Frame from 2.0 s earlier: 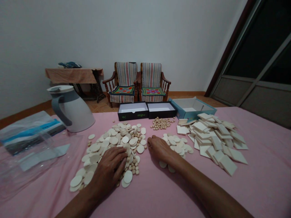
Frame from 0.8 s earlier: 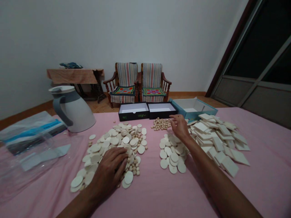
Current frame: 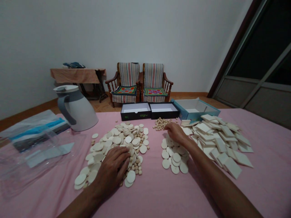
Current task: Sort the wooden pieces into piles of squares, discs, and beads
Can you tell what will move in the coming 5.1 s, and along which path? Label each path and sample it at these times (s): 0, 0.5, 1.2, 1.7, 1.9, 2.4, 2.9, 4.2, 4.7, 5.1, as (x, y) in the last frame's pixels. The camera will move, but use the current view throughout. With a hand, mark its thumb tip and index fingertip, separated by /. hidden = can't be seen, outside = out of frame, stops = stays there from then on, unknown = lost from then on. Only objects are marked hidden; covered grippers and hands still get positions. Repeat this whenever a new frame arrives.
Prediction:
pale wooden disc: (143, 149) (143, 149) (144, 149) (157, 140) (167, 144) hidden hidden hidden hidden hidden
left hand: (128, 159)/(132, 156) (128, 160)/(132, 157) (128, 160)/(132, 157) (129, 160)/(132, 156) (129, 160)/(133, 154) (140, 171)/(145, 159) (141, 163)/(143, 160) (137, 144)/(138, 142) (135, 144)/(137, 143) (135, 138)/(137, 136)
right hand: (169, 131)/(164, 131) (145, 151)/(142, 147) (148, 151)/(145, 148) (158, 144)/(156, 140) (165, 144)/(161, 137) (151, 158)/(149, 154) (151, 159)/(150, 159) (151, 168)/(151, 172) (156, 174)/(155, 178) (156, 177)/(155, 181)

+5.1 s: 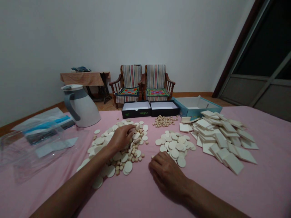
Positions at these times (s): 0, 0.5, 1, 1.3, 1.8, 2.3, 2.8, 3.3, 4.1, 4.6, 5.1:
pale wooden disc: hidden hidden (142, 146) (148, 143) hidden hidden hidden hidden hidden hidden hidden
small wooden bead: (152, 157) (152, 157) (152, 157) (152, 157) (153, 154) (154, 152) (155, 124) hidden hidden hidden hidden
left hand: (133, 133)/(136, 131) (147, 137)/(149, 135) (139, 146)/(141, 146) (144, 141)/(146, 141) (146, 144)/(147, 148) (153, 152)/(155, 153) (153, 127)/(155, 125) (149, 127)/(147, 124) (141, 129)/(140, 131) (134, 139)/(135, 136) (127, 145)/(130, 139)
right hand: (152, 169)/(152, 173) (152, 170)/(152, 175) (153, 169)/(153, 174) (154, 169)/(154, 174) (154, 166)/(150, 164) (158, 160)/(154, 160) (159, 159)/(155, 162) (157, 163)/(155, 166) (157, 163)/(156, 168) (156, 162)/(153, 164) (139, 135)/(142, 128)

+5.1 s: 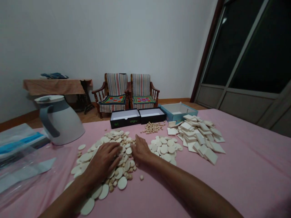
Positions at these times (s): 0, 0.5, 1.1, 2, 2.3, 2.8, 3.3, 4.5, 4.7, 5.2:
pale wooden disc: hidden hidden hidden (136, 148) (136, 148) (136, 148) (136, 148) (139, 149) (155, 139) hidden
left hand: (121, 156)/(123, 150) (120, 155)/(122, 150) (124, 161)/(126, 157) (123, 165)/(127, 156) (123, 164)/(127, 156) (123, 164)/(127, 156) (124, 164)/(127, 157) (118, 160)/(121, 157) stops
right hand: (132, 145)/(134, 137) (128, 153)/(121, 148) (141, 153)/(138, 152) (139, 136)/(136, 136) (141, 136)/(138, 136) (141, 135)/(139, 135) (138, 143)/(135, 142) (141, 150)/(138, 149) (157, 141)/(154, 139) (136, 156)/(132, 155)

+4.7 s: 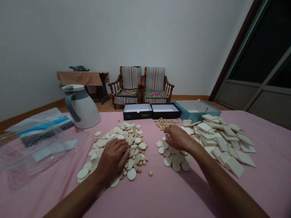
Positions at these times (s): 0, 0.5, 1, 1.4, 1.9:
pale wooden disc: (142, 146) (142, 147) (165, 138) hidden hidden
small wooden bead: hidden hidden (153, 145) (150, 144) (161, 128)
right hand: (169, 138)/(166, 135) (146, 150)/(142, 148) (167, 139)/(163, 135) (152, 145)/(151, 148) (162, 132)/(156, 129)

